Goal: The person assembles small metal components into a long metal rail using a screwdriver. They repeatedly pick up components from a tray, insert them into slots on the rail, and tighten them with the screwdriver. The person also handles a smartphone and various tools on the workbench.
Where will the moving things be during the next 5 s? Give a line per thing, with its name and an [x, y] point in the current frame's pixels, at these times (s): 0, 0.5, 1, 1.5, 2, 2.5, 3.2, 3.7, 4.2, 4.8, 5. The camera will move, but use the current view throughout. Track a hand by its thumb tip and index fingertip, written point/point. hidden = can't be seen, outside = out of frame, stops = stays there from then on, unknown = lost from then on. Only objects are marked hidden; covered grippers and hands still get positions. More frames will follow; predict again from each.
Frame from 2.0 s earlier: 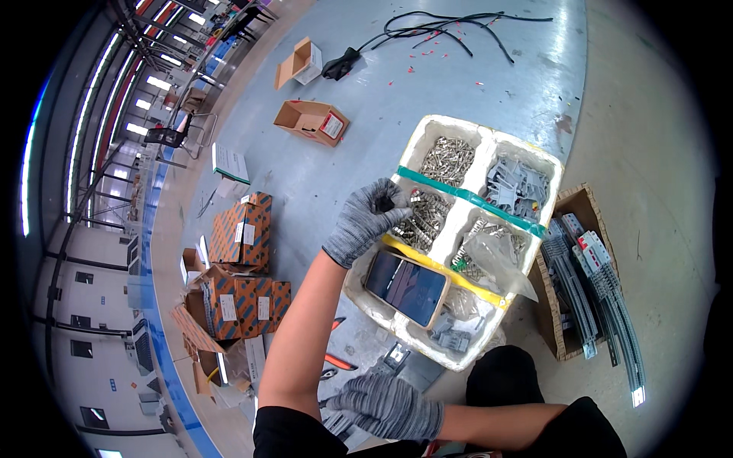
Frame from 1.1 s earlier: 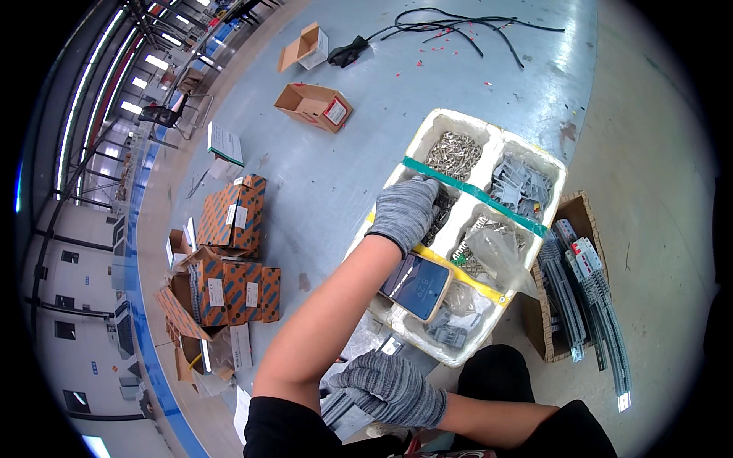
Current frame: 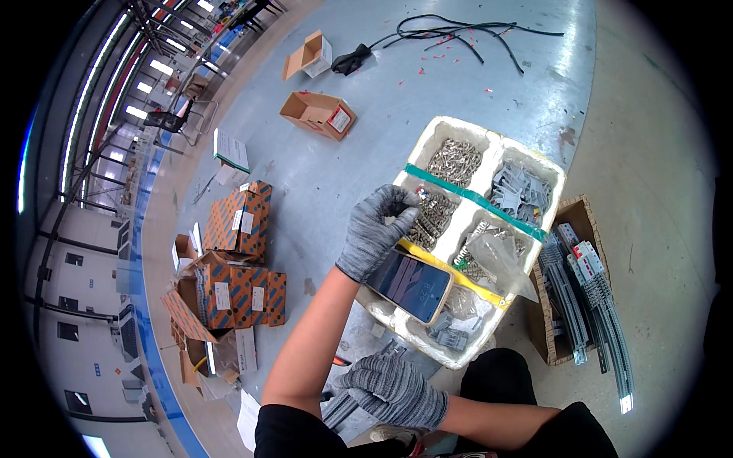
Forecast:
left hand: [412, 214]/[411, 202] [401, 202]/[412, 182] [393, 226]/[412, 224] [371, 241]/[385, 236] [390, 206]/[401, 202] [415, 212]/[413, 198] [408, 229]/[410, 217] [410, 228]/[414, 209] [402, 222]/[399, 205] [409, 214]/[414, 205] [407, 212]/[411, 204]
right hand: [358, 392]/[340, 373] [355, 411]/[338, 390] [354, 420]/[342, 409] [355, 430]/[343, 416] [360, 417]/[344, 405] [359, 421]/[344, 409] [361, 414]/[350, 404] [365, 405]/[354, 392] [365, 384]/[352, 364] [360, 388]/[346, 367] [360, 388]/[348, 368]

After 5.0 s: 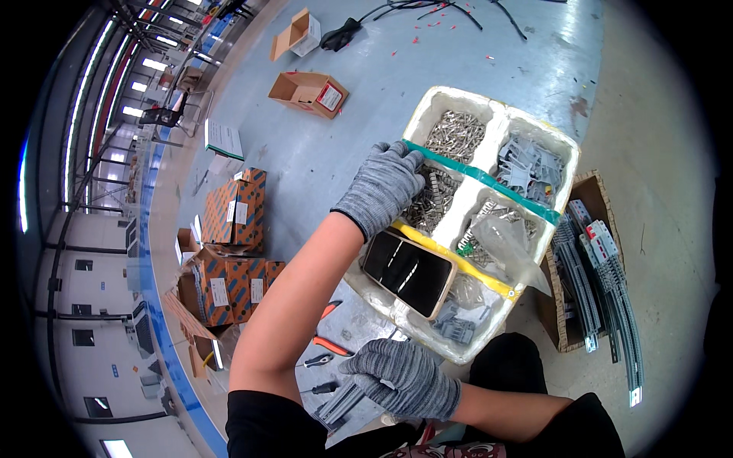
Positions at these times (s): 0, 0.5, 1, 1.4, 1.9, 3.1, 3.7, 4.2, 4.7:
left hand: [407, 192]/[411, 182] [408, 190]/[409, 182] [408, 197]/[408, 186] [402, 201]/[398, 190] [400, 200]/[394, 188] [403, 206]/[417, 202] [414, 199]/[428, 195] [426, 218]/[434, 221] [429, 227]/[430, 214]
right hand: [361, 385]/[346, 364] [361, 385]/[345, 366] [361, 387]/[344, 366] [361, 387]/[345, 367] [359, 395]/[347, 372] [359, 411]/[346, 404] [367, 413]/[348, 403] [371, 419]/[354, 399] [370, 429]/[353, 405]

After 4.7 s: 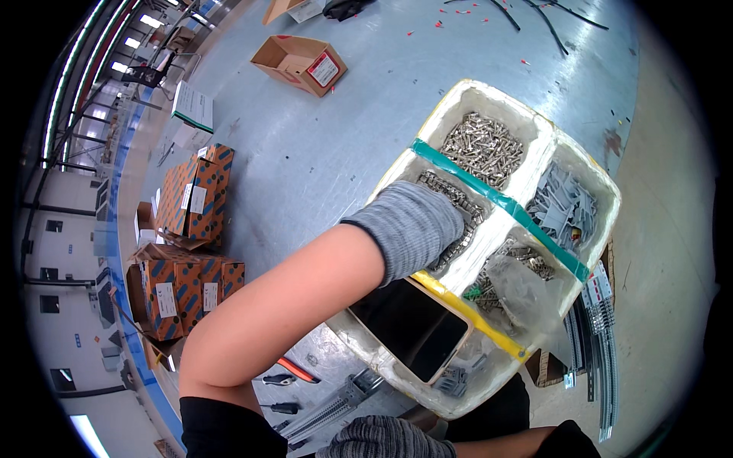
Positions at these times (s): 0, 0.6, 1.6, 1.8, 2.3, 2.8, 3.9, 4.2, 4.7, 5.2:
small screwdriver with dark blue handle: [275, 379] [275, 379] [275, 379] [275, 379] [275, 379] [275, 379] [275, 379] [275, 379] [270, 376] [237, 399]
small metal jumper component: hidden hidden hidden hidden hidden hidden hidden hidden [236, 403] [255, 402]
left hand: [434, 249]/[436, 233] [443, 236]/[443, 224] [219, 347]/[224, 330] [242, 408]/[242, 399] [336, 419]/[331, 408] [434, 341]/[436, 317] [432, 390]/[444, 361] [325, 457]/[319, 453] [238, 405]/[235, 397] [257, 409]/[254, 397]
right hand: outside/[327, 454] outside/[334, 443] [310, 449]/[312, 436] [302, 445]/[305, 436] [285, 402]/[284, 393] [283, 413]/[279, 406] [284, 365]/[291, 360] [295, 349]/[293, 339] [296, 364]/[287, 354] [265, 388]/[251, 378]

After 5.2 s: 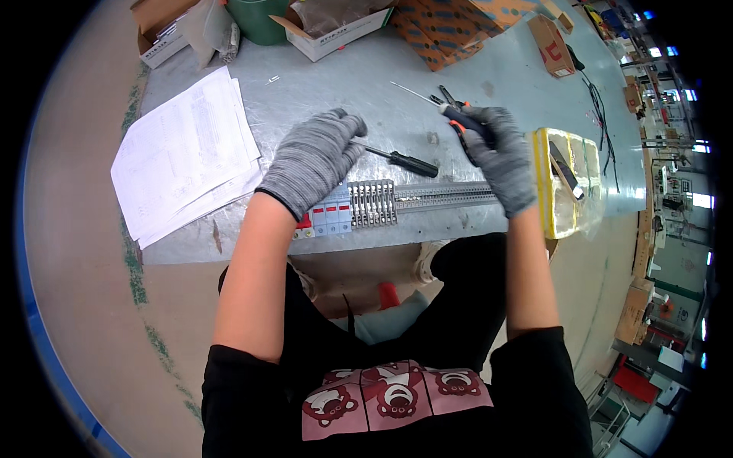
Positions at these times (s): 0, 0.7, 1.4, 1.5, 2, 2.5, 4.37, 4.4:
small screwdriver with dark blue handle: [454, 114] [461, 193] [454, 191] [451, 193] [449, 194] [448, 193] [433, 203] [433, 205]
small metal jumper component: [360, 137] [390, 189] [390, 192] [391, 193] [393, 194] [394, 194] hidden hidden
left hand: [360, 147]/[356, 131] [393, 206]/[390, 181] [392, 208]/[391, 183] [393, 210]/[391, 183] [393, 211]/[393, 183] [391, 213]/[393, 183] [395, 204]/[396, 179] [395, 204]/[397, 179]
right hand: [468, 134]/[469, 115] [479, 197]/[479, 186] [470, 197]/[467, 186] [468, 200]/[464, 189] [469, 201]/[463, 191] [466, 200]/[462, 190] [457, 207]/[431, 172] [456, 202]/[430, 168]

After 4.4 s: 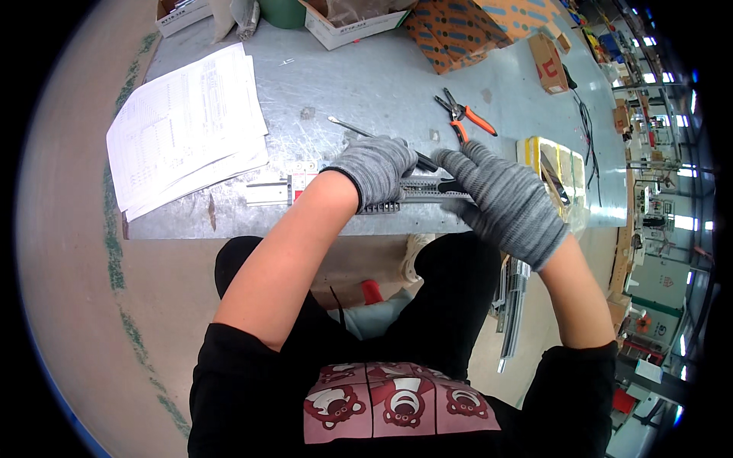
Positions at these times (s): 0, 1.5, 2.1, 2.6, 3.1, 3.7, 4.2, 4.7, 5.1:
left hand: [395, 194]/[398, 171] [393, 179]/[399, 168] [392, 176]/[395, 171] [390, 177]/[393, 171] [394, 176]/[397, 169] stops
right hand: [461, 190]/[441, 156] [452, 193]/[436, 162] [454, 204]/[435, 166] [455, 205]/[439, 167] [454, 197]/[442, 157] [456, 208]/[440, 166] [453, 196]/[442, 165] [450, 196]/[451, 182] [451, 197]/[448, 180]

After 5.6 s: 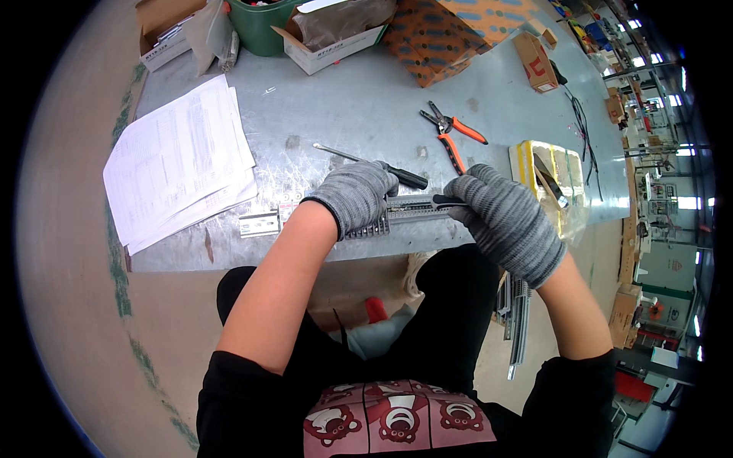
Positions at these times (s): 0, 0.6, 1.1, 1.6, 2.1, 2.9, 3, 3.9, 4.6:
small screwdriver with dark blue handle: [442, 199] [436, 206] [432, 206] stops
right hand: [454, 213]/[452, 196] [455, 216]/[444, 205] [459, 216]/[437, 200] [444, 225]/[432, 192] [442, 222]/[420, 180] [429, 218]/[409, 175] [440, 214]/[422, 176] [442, 206]/[426, 171] [453, 206]/[434, 197]

